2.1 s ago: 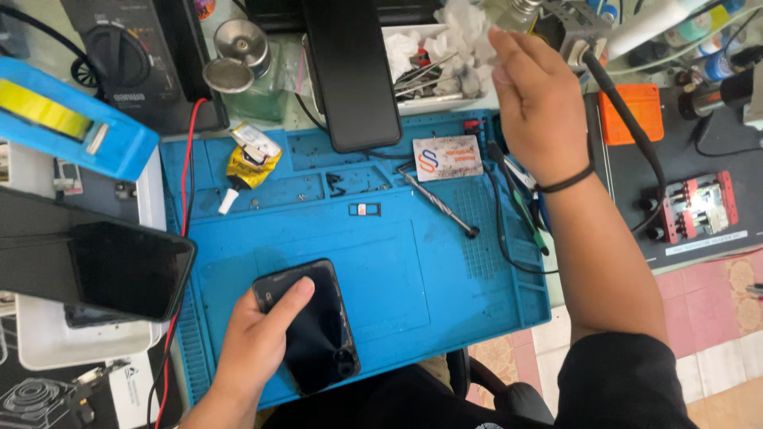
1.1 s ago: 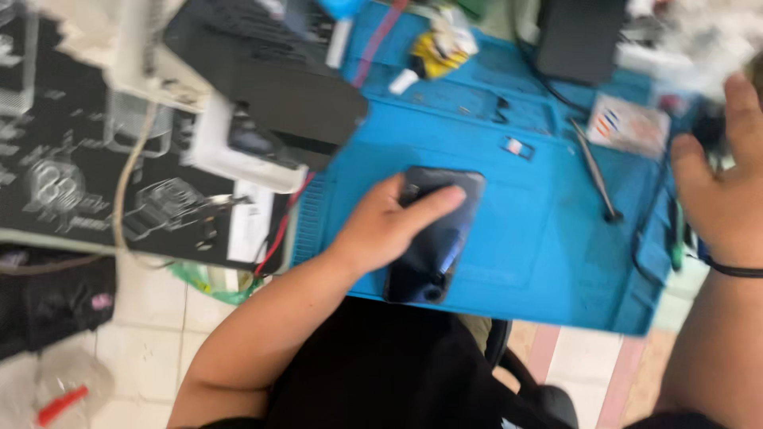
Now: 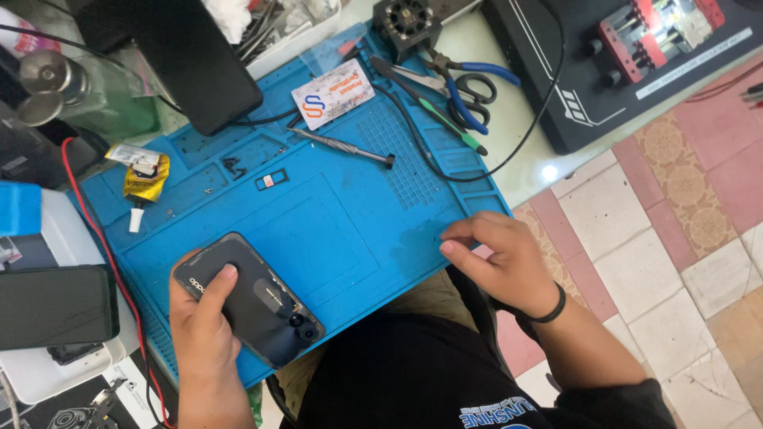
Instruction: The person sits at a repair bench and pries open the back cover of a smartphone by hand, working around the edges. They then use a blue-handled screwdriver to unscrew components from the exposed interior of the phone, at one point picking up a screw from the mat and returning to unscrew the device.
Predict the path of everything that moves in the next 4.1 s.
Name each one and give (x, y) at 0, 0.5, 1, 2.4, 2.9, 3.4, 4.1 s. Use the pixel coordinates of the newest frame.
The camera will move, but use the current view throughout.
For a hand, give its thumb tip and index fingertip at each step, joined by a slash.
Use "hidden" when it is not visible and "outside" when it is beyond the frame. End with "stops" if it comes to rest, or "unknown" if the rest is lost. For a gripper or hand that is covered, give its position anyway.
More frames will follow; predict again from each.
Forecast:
dark smartphone body: (249, 299) (280, 288) (302, 283) (309, 278) (310, 278) (305, 279) (273, 292)
dark phone back cover: (249, 299) (280, 288) (302, 283) (309, 278) (310, 278) (305, 279) (277, 295)
left hand: (228, 272)/(212, 252) (257, 257)/(245, 238) (282, 249)/(273, 233) (290, 249)/(282, 233) (290, 248)/(282, 232) (284, 246)/(276, 230) (259, 271)/(232, 262)
right hand: (447, 250)/(450, 242) (372, 98)/(370, 63) outside unknown

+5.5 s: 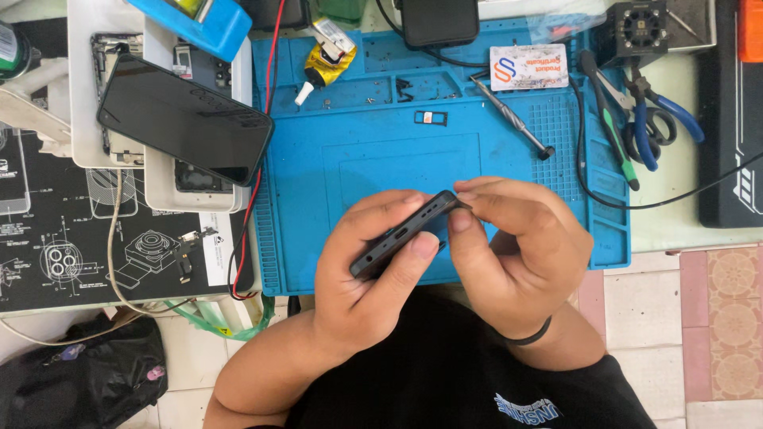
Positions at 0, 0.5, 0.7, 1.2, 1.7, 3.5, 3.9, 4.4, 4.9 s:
dark smartphone body: (403, 236) (399, 235) (399, 234) (403, 237) (415, 246) (395, 218) (386, 217) (382, 216) (379, 228)
dark phone back cover: (407, 242) (404, 242) (403, 241) (406, 242) (418, 250) (383, 215) (371, 215) (368, 219) (369, 245)
left hand: (424, 247)/(409, 214) (414, 244)/(401, 210) (415, 243)/(404, 208) (425, 247)/(410, 211) (436, 254)/(430, 214) (391, 223)/(400, 194) (381, 216)/(371, 191) (379, 220)/(362, 193) (414, 255)/(359, 226)
right hand: (456, 206)/(472, 199) (449, 207)/(467, 194) (448, 211)/(471, 195) (451, 217)/(473, 206) (463, 217)/(480, 211) (488, 134)/(506, 122) unknown

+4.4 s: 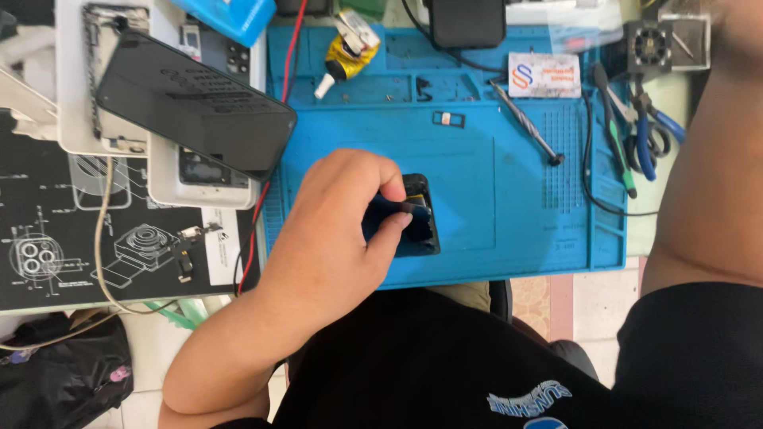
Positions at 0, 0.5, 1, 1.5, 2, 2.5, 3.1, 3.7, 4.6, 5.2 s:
dark smartphone body: (405, 217) (405, 230) (431, 226) (482, 230) (490, 240) (492, 247) (489, 247) (489, 242) stops
dark phone back cover: (391, 219) (393, 246) (420, 247) (481, 232) (492, 242) (487, 254) (472, 251) (471, 254) (460, 265) (487, 259)
left hand: (400, 220)/(389, 193) (435, 257)/(386, 228) (458, 256)/(419, 207) (500, 270)/(440, 180) (483, 284)/(453, 209) (499, 286)/(479, 208) (484, 286)/(460, 212) (494, 288)/(456, 212) (486, 299)/(451, 224) (482, 286)/(476, 253)

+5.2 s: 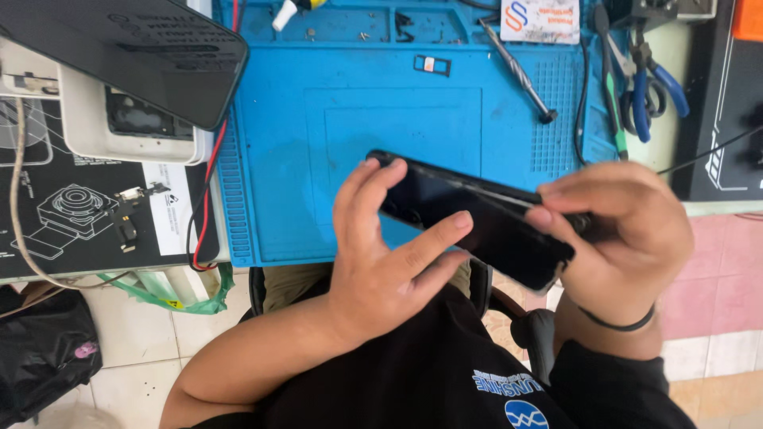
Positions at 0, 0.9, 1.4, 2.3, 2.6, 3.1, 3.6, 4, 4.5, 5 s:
dark smartphone body: (477, 205) (428, 181) (423, 169) (428, 210) (430, 213) (430, 215) (432, 215) (431, 217) (432, 221) (433, 224)
dark phone back cover: (471, 224) (416, 186) (404, 190) (423, 215) (426, 218) (426, 220) (428, 219) (429, 221) (430, 224) (429, 227)
left hand: (464, 254)/(460, 217) (459, 200)/(334, 117) (445, 216)/(332, 103) (458, 253)/(374, 114) (461, 256)/(385, 119) (461, 255)/(395, 124) (455, 249)/(405, 127) (451, 251)/(408, 133) (451, 254)/(410, 141) (457, 261)/(413, 142)
right hand: (525, 209)/(561, 200) (480, 237)/(508, 221) (477, 236)/(501, 209) (460, 215)/(471, 138) (465, 212)/(477, 150) (461, 210)/(479, 164) (464, 214)/(482, 178) (463, 219)/(482, 188) (460, 227)/(481, 195) (459, 223)/(487, 201)

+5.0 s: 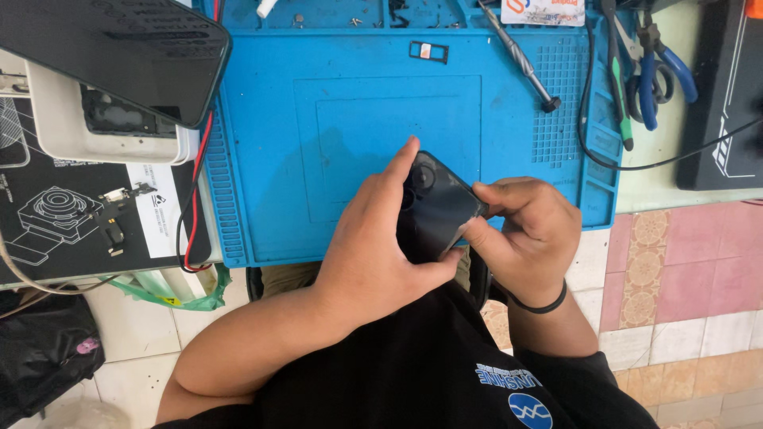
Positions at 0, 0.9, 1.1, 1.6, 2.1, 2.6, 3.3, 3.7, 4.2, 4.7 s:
dark smartphone body: (432, 218) (429, 225) (430, 224) (439, 229) (436, 230) (451, 227) (469, 174) (449, 166) (439, 171) (439, 176)
dark phone back cover: (428, 222) (424, 233) (425, 231) (432, 239) (390, 240) (355, 227) (331, 221) (425, 188) (428, 178) (432, 181)
left hand: (457, 256)/(409, 134) (445, 267)/(414, 141) (446, 257)/(411, 137) (451, 264)/(425, 147) (409, 252)/(418, 149) (340, 211)/(383, 153) (321, 213)/(342, 119) (483, 228)/(438, 113) (482, 203)/(451, 110) (487, 214)/(465, 122)
right hand: (459, 216)/(487, 193) (450, 203)/(462, 173) (444, 198)/(463, 179) (444, 194)/(464, 180) (453, 194)/(460, 159) (480, 180)/(484, 148) (517, 143)/(526, 111) (492, 152)/(502, 117) (478, 178)/(493, 129) (490, 203)/(492, 131)

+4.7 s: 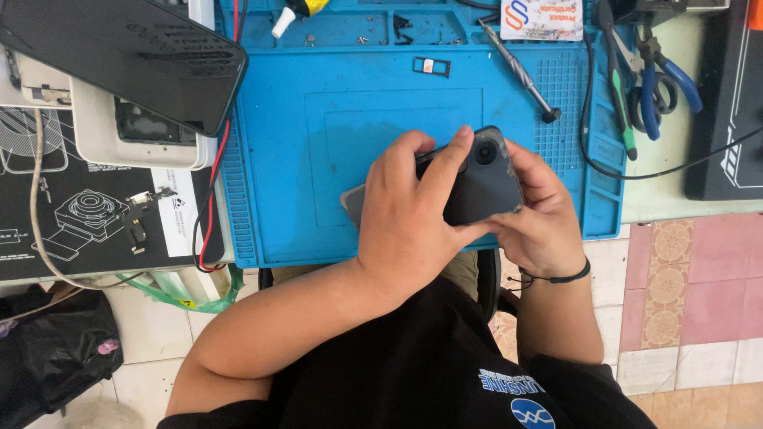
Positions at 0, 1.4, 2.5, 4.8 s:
dark smartphone body: (444, 185) (464, 172) (425, 183) (431, 192)
dark phone back cover: (434, 188) (45, 273) outside outside
left hand: (490, 221)/(466, 132) outside (264, 331)/(239, 250) (409, 232)/(386, 167)
right hand: (493, 212)/(496, 141) (532, 181)/(531, 138) (488, 198)/(499, 145) unknown

